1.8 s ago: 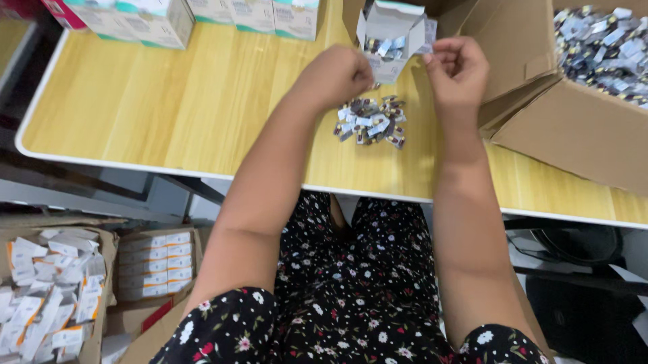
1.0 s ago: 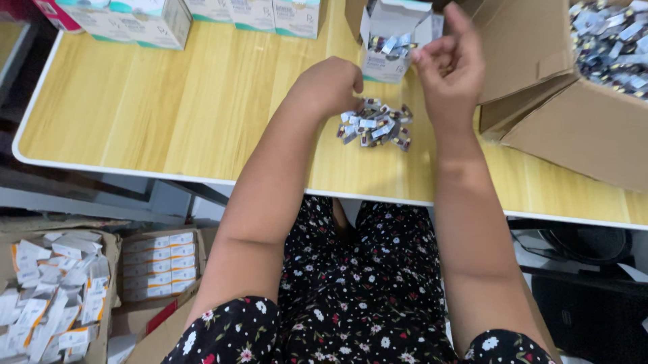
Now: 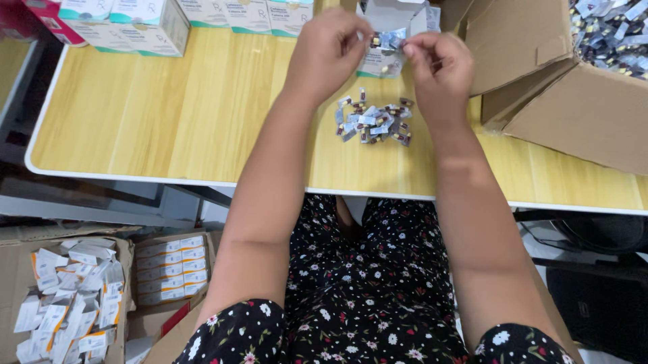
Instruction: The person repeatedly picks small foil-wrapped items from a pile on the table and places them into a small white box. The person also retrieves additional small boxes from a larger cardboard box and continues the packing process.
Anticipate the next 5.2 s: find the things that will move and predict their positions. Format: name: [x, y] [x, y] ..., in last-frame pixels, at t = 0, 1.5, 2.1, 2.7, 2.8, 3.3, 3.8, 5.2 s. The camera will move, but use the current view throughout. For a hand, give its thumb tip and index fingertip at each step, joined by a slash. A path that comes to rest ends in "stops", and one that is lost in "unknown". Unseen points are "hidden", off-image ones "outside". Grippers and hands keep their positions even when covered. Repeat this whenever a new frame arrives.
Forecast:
foil-wrapped capsule: hidden hidden [358, 102] [370, 80] [385, 68] hidden hidden hidden
left hand: [364, 45]/[367, 36] [375, 48]/[378, 33] [345, 104]/[345, 96] [363, 80]/[357, 76] [376, 70]/[371, 62] [373, 44]/[372, 39] [354, 108]/[354, 101] [370, 53]/[372, 32]
right hand: [403, 52]/[404, 50] [388, 100]/[387, 88] [431, 38]/[437, 21] [394, 79]/[403, 45] [395, 77]/[407, 42] [392, 85]/[395, 72] [386, 97]/[388, 96] [422, 48]/[424, 43]

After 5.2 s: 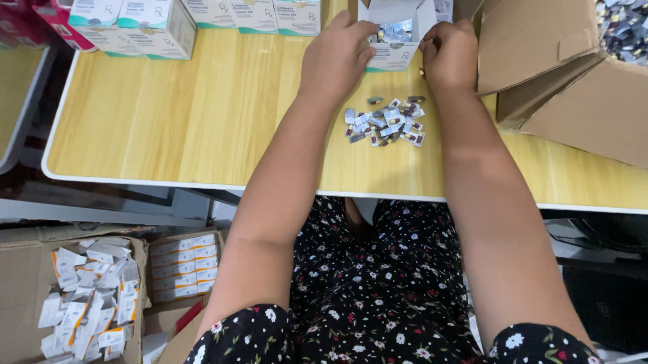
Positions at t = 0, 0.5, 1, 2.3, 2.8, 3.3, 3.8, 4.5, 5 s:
foil-wrapped capsule: hidden hidden hidden [395, 77] [395, 77] [400, 81] [410, 39] hidden hidden
left hand: [374, 51]/[375, 30] [370, 101]/[371, 87] [375, 102]/[372, 93] [367, 112]/[370, 101] [362, 107]/[363, 100] [385, 38]/[381, 36] [360, 93]/[357, 92] [371, 87]/[367, 73] [352, 128]/[352, 108]
right hand: [429, 44]/[431, 38] [441, 25]/[460, 12] [418, 83]/[423, 83] [397, 115]/[393, 102] [405, 63]/[406, 57] [402, 90]/[397, 71] [407, 55]/[411, 37] [414, 94]/[409, 87] [402, 71]/[399, 64]

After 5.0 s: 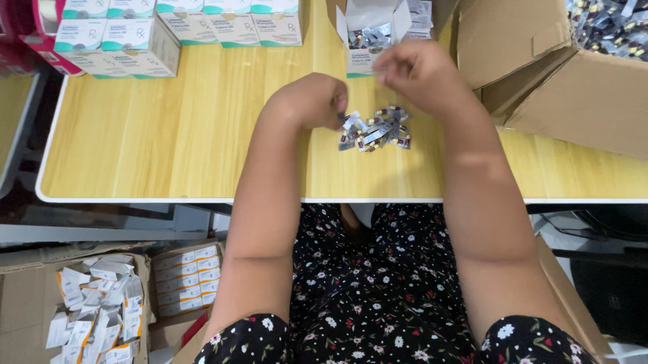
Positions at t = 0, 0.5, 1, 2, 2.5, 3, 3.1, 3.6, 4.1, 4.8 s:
left hand: [338, 132]/[337, 112] [364, 54]/[363, 21] [353, 122]/[343, 109] [365, 64]/[362, 57] [350, 136]/[356, 116] [361, 130]/[363, 124] [362, 115]/[364, 113] [356, 71]/[352, 64] [351, 120]/[351, 109] [368, 93]/[366, 89]
right hand: [381, 74]/[378, 68] [384, 117]/[378, 110] [393, 59]/[397, 42] [396, 99]/[388, 91] [384, 113]/[376, 103] [389, 59]/[390, 39] [387, 87]/[384, 73] [383, 112]/[377, 101] [386, 111]/[385, 102] [414, 112]/[411, 104]

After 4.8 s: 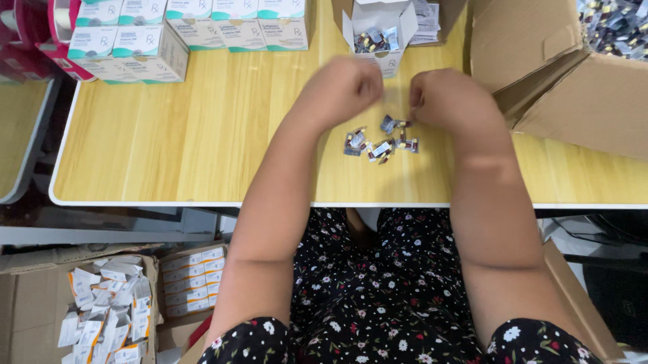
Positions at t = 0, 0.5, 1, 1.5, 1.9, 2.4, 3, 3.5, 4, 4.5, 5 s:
foil-wrapped capsule: hidden hidden hidden hidden hidden hidden [408, 123] [408, 123] [408, 123] [402, 126] [397, 105]
foil-wrapped capsule: hidden hidden [352, 153] [352, 153] [352, 153] [352, 153] [352, 153] [352, 153] [355, 155] [370, 73] hidden
left hand: [372, 92]/[371, 89] [357, 90]/[351, 85] [354, 129]/[353, 122] [350, 141]/[349, 130] [356, 130]/[353, 123] [372, 65]/[371, 46] [368, 126]/[368, 118] [353, 44]/[360, 31] [348, 158]/[349, 138] [369, 73]/[359, 69] [359, 86]/[356, 79]
right hand: [420, 111]/[417, 103] [396, 90]/[397, 85] [376, 102]/[372, 82] [378, 97]/[375, 91] [380, 100]/[381, 91] [395, 121]/[385, 114] [395, 68]/[401, 47] [388, 147]/[387, 141] [396, 61]/[408, 41] [405, 125]/[401, 113] [399, 107]/[398, 101]

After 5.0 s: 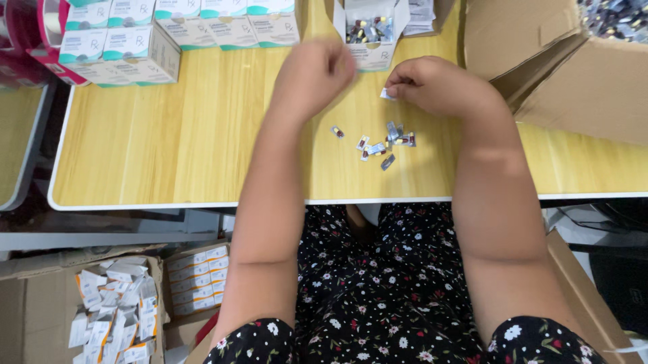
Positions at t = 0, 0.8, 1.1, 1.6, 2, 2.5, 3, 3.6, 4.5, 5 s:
foil-wrapped capsule: [337, 131] [358, 103] hidden hidden hidden hidden hidden hidden hidden hidden
left hand: [348, 75]/[344, 69] [357, 107]/[348, 100] [355, 40]/[347, 18] [350, 131]/[349, 110] [352, 146]/[357, 132] [359, 140]/[363, 129] [353, 30]/[350, 11] [364, 158]/[363, 131] [357, 85]/[359, 79] [354, 157]/[361, 135]
right hand: [390, 96]/[390, 89] [392, 59]/[397, 43] [390, 142]/[396, 119] [382, 49]/[395, 35] [381, 91]/[382, 81] [392, 139]/[384, 130] [383, 141]/[374, 133] [402, 27]/[414, 27] [384, 109]/[377, 103] [394, 89]/[389, 82]

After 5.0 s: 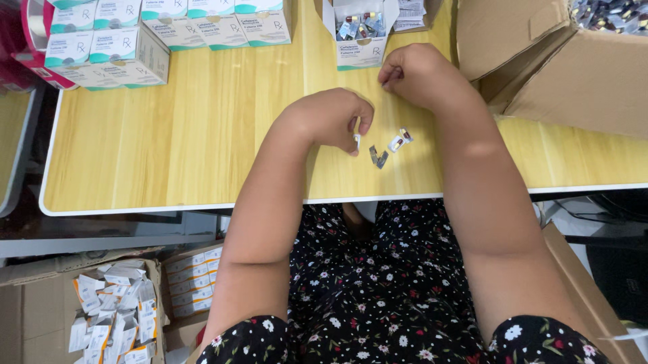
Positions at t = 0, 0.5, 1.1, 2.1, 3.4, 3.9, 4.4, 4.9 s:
foil-wrapped capsule: hidden hidden hidden [376, 115] [346, 24] hidden hidden hidden
foil-wrapped capsule: [396, 144] [396, 144] [396, 144] [396, 144] [379, 133] hidden hidden hidden
foil-wrapped capsule: [406, 135] [406, 135] [406, 135] [406, 135] [406, 135] [406, 135] [418, 141] [380, 58]
left hand: [350, 154]/[356, 132] [350, 140]/[352, 130] [337, 148]/[334, 130] [339, 26]/[327, 24] [344, 30]/[337, 27] [356, 91]/[353, 87] [416, 152]/[420, 139] [380, 67]/[378, 53]
right hand: [388, 86]/[384, 79] [375, 38]/[385, 24] [394, 155]/[374, 146] [374, 57]/[382, 38] [380, 136]/[386, 129] [390, 37]/[395, 27] [408, 19]/[409, 13] [404, 20]/[406, 16]

